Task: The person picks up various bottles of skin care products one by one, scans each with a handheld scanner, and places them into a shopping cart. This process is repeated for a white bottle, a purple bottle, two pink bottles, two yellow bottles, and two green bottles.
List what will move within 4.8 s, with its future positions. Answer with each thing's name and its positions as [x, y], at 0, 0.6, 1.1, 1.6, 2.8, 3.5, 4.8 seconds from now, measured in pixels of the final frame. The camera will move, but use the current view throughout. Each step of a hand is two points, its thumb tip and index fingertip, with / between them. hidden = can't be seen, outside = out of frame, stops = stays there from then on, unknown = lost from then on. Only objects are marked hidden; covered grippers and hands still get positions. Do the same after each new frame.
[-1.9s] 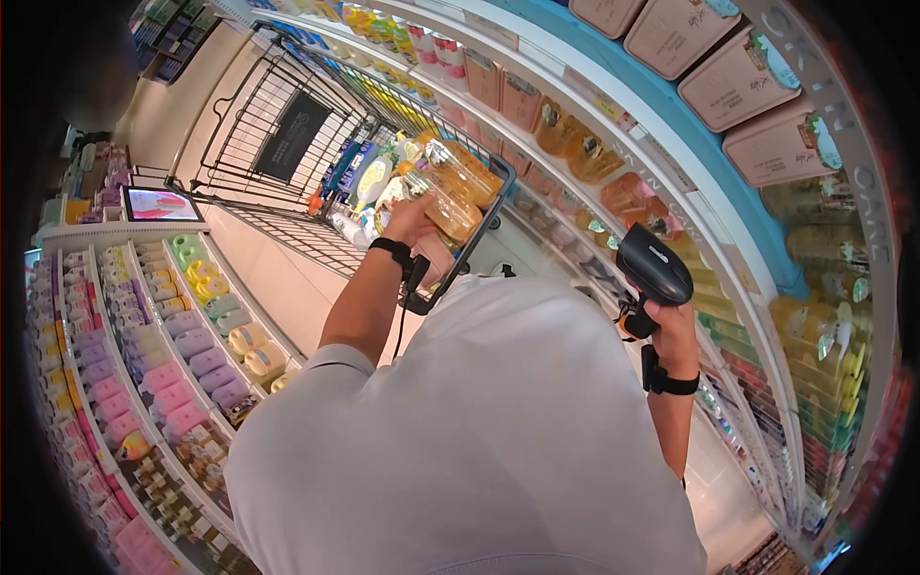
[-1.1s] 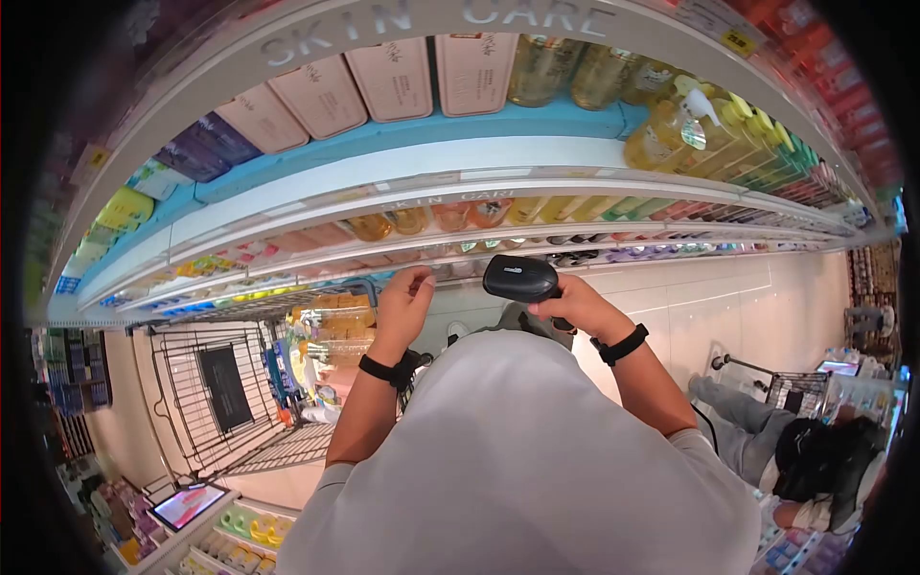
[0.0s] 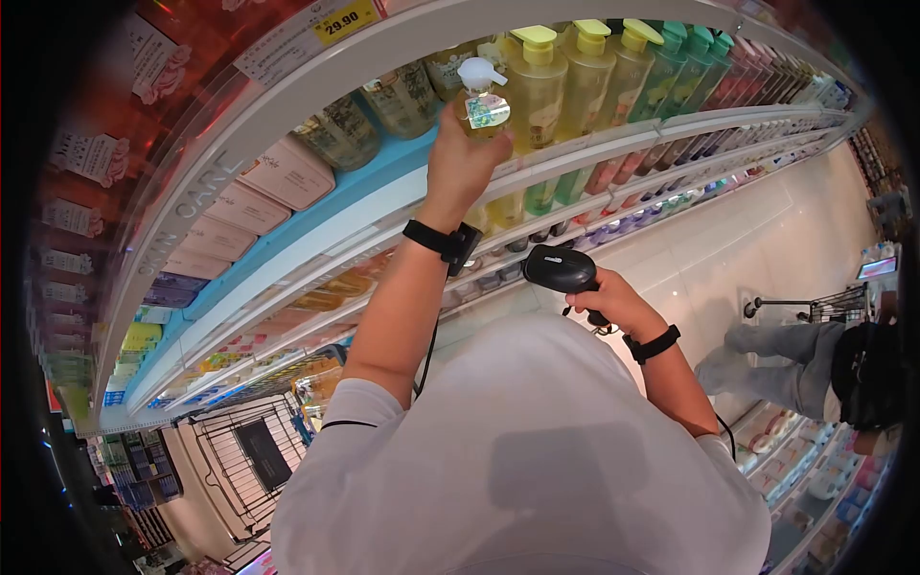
black handheld barcode scanner: [559, 270] [539, 243] [466, 303] [436, 319] [411, 318] [403, 314] [394, 326]
amber bottle with white pump: [482, 112] [367, 251] [332, 346] [346, 342] [348, 353] [340, 469] [335, 447]
left hand: [510, 136]/[464, 101] [351, 285]/[335, 233] [281, 383]/[310, 321] [298, 379]/[308, 323] [310, 391]/[306, 367] [315, 472]/[320, 478] [337, 461]/[342, 464]
right hand: [571, 301]/[567, 291] [557, 278]/[542, 262] [508, 330]/[470, 309] [477, 342]/[445, 326] [443, 334]/[427, 327] [424, 325]/[424, 320] [404, 339]/[412, 331]

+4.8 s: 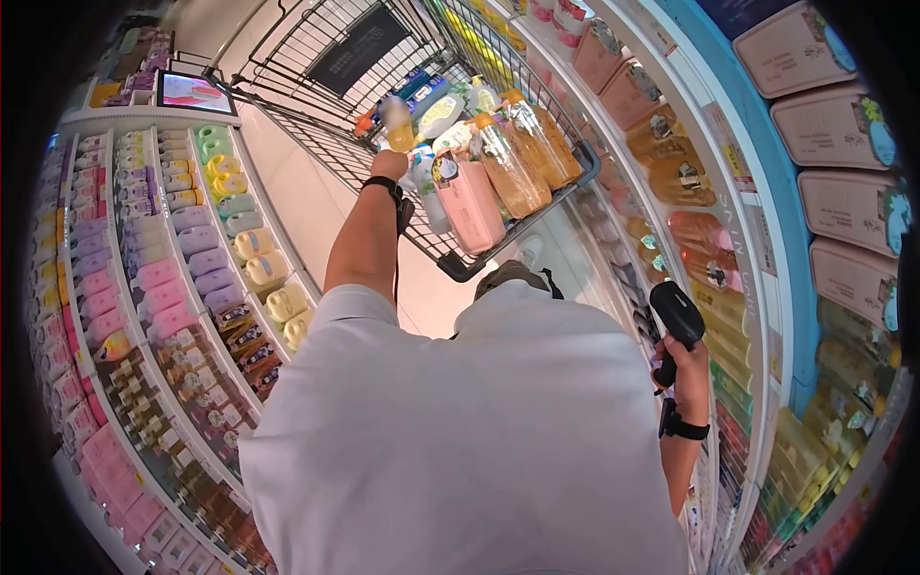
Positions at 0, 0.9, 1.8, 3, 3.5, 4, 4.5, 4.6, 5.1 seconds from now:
black handheld barcode scanner: [676, 316] [686, 396] [680, 441] [691, 477] [703, 476] [709, 493] [713, 495] [714, 497] [716, 515]
wire shopping cart: [410, 122] [441, 128] [478, 185] [518, 239] [509, 239] stops
amber bottle with white pump: [398, 129] [448, 233] stops
tall yellow pump bottle: [804, 448] [804, 448] [804, 448] [804, 448] [804, 448] [811, 446] [797, 462] [784, 474] [714, 485]
left hand: [400, 157]/[395, 161] [521, 252]/[512, 238] [548, 299]/[546, 286] [591, 375]/[591, 361] [722, 448]/[734, 430] [792, 469]/[812, 442] [787, 480]/[801, 463] [776, 495]/[791, 473] [719, 501]/[740, 478]
right hand: [668, 337]/[668, 333] [677, 412]/[674, 406] [670, 454]/[668, 447] [681, 487]/[681, 478] [693, 491]/[692, 479] [695, 506]/[696, 496] [699, 508]/[700, 499] [700, 510]/[702, 501] [701, 529]/[710, 517]

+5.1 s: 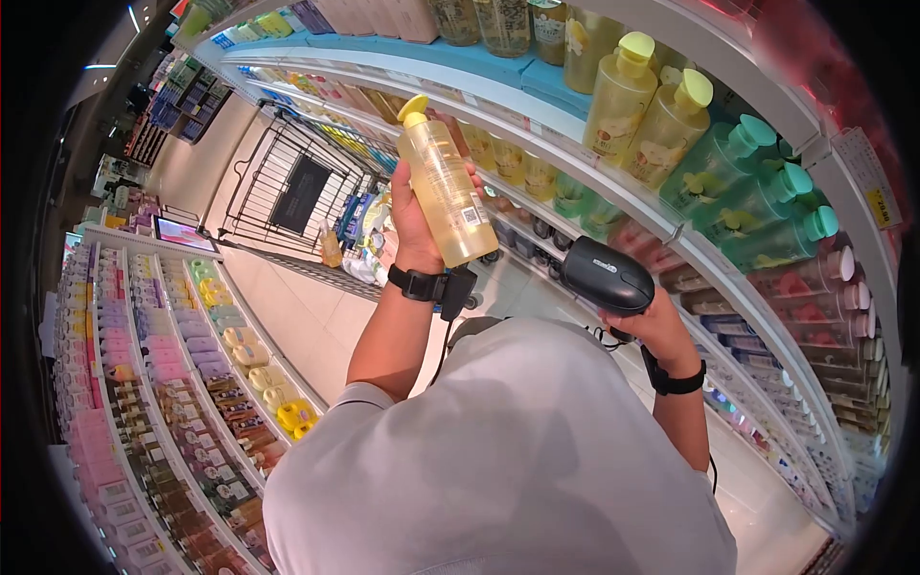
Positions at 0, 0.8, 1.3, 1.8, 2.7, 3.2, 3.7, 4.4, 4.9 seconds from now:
black handheld barcode scanner: [607, 277] [581, 290] [573, 302] [548, 296] [450, 269] [455, 277] [449, 273] [456, 271] [458, 267]
tall yellow pump bottle: [446, 187] [509, 226] [505, 251] [470, 265] [365, 270] [345, 271] [319, 271] [316, 267] [313, 278]
left hand: [395, 159]/[449, 146] [483, 178]/[537, 193] [492, 196]/[540, 213] [465, 213]/[508, 220] [374, 257]/[355, 262] [370, 256]/[361, 257] [378, 289]/[368, 277] [363, 290]/[364, 271] [362, 291]/[351, 269]
right hand: [610, 321]/[605, 291] [591, 335]/[585, 295] [586, 344]/[575, 303] [562, 338]/[548, 305] [453, 304]/[453, 285] [455, 309]/[459, 292] [452, 303]/[454, 285] [458, 299]/[460, 280] [459, 296]/[462, 280]

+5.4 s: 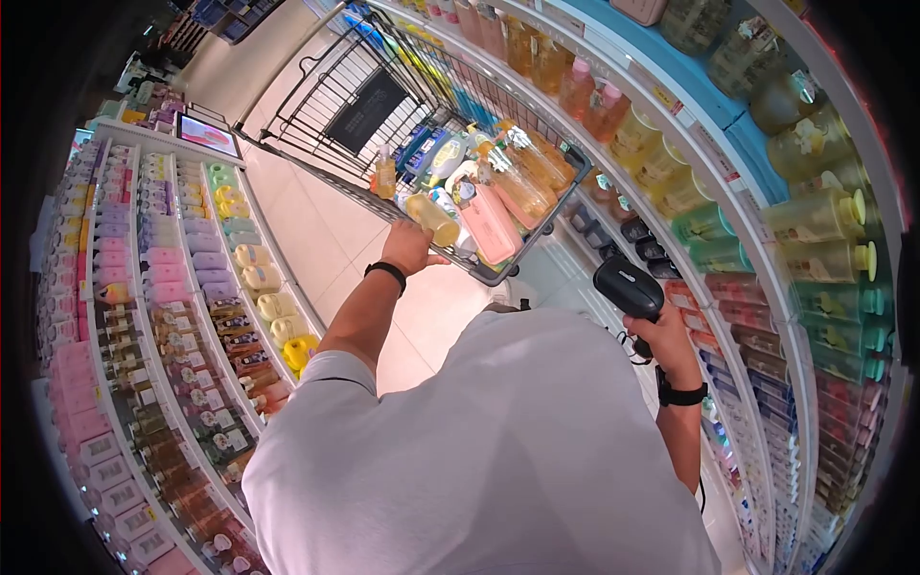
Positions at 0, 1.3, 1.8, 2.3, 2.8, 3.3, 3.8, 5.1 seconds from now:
black handheld barcode scanner: [628, 289] [623, 284] [624, 276] [622, 269] [642, 279] [662, 281] [680, 293] [742, 364]
wire shopping cart: [417, 147] [389, 191] [380, 205] [378, 214] [388, 221] [393, 232] [393, 222] [384, 232]
left hand: [447, 265]/[423, 242] [487, 284]/[454, 280] [465, 269]/[441, 263] [465, 258]/[441, 265] [492, 232]/[469, 241] [489, 233]/[478, 236] [493, 230]/[481, 232] [817, 248]/[808, 187]
right hand: [626, 322]/[627, 302] [624, 318]/[623, 301] [625, 307]/[623, 293] [621, 299]/[621, 287] [643, 307]/[641, 298] [659, 310]/[659, 297] [676, 324]/[676, 310] [730, 390]/[730, 377]

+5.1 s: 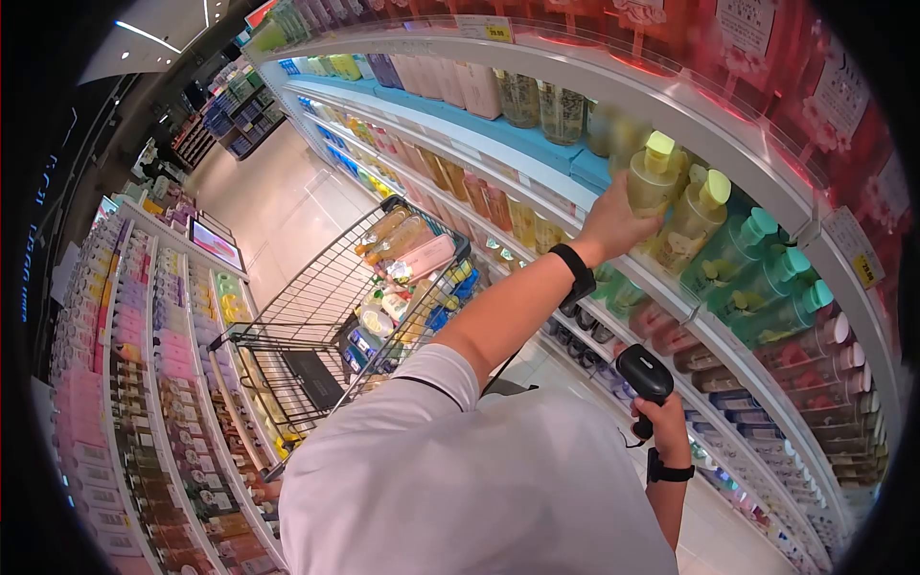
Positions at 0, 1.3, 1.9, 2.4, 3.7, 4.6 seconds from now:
black handheld barcode scanner: [644, 375] [459, 341] [391, 325] [430, 328] [581, 422] [630, 442]
tall yellow pump bottle: [648, 181] [395, 308] [348, 300] [352, 333] hidden hidden
tall yellow pump bottle: [690, 223] [690, 223] [690, 223] [690, 223] [690, 223] [650, 200]
left hand: [660, 223]/[633, 176] [377, 280]/[418, 276] [336, 278]/[366, 274] [354, 318]/[358, 322] [411, 237]/[409, 230] [667, 229]/[652, 188]
right hand: [636, 403]/[637, 393] [473, 380]/[464, 353] [401, 350]/[397, 332] [432, 349]/[436, 337] [572, 437]/[580, 438] [619, 452]/[620, 453]

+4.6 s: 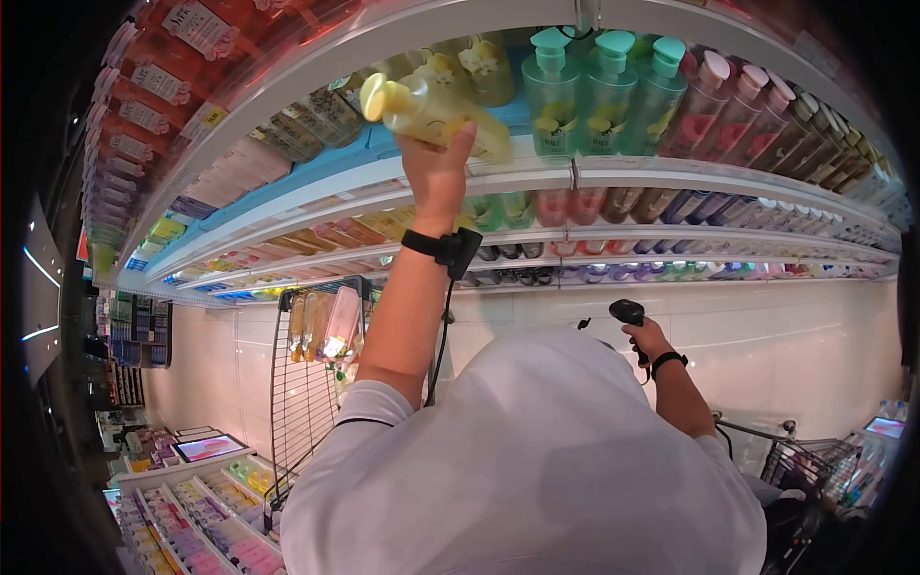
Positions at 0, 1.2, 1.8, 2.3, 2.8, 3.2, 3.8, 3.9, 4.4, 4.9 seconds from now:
black handheld barcode scanner: [627, 313] [408, 331] [392, 339] [416, 326] [452, 329] [471, 327] [568, 288] [588, 282] [642, 273] [609, 257]
tall yellow pump bottle: [438, 118] [358, 338] [357, 350] [332, 405] [386, 407] [390, 413] hidden hidden hidden hidden
tall green pump bottle: [553, 98] [553, 98] [553, 98] [553, 98] [553, 98] [553, 98] [553, 98] [553, 98] [518, 100] [418, 246]
left hand: [471, 127]/[430, 108] [325, 334]/[355, 306] [327, 345]/[348, 322] [325, 395]/[331, 393] [383, 400]/[380, 412] [359, 394]/[360, 400] [489, 166]/[452, 133] [548, 138]/[497, 97] [555, 115]/[508, 93] [376, 251]/[405, 212]
right hand: [624, 329]/[628, 328] [438, 350]/[415, 331] [417, 356]/[396, 341] [430, 340]/[429, 331] [457, 345]/[465, 338] [476, 343]/[486, 337] [576, 311]/[581, 304] [596, 307]/[600, 299] [650, 297]/[647, 287] [629, 288]/[615, 269]

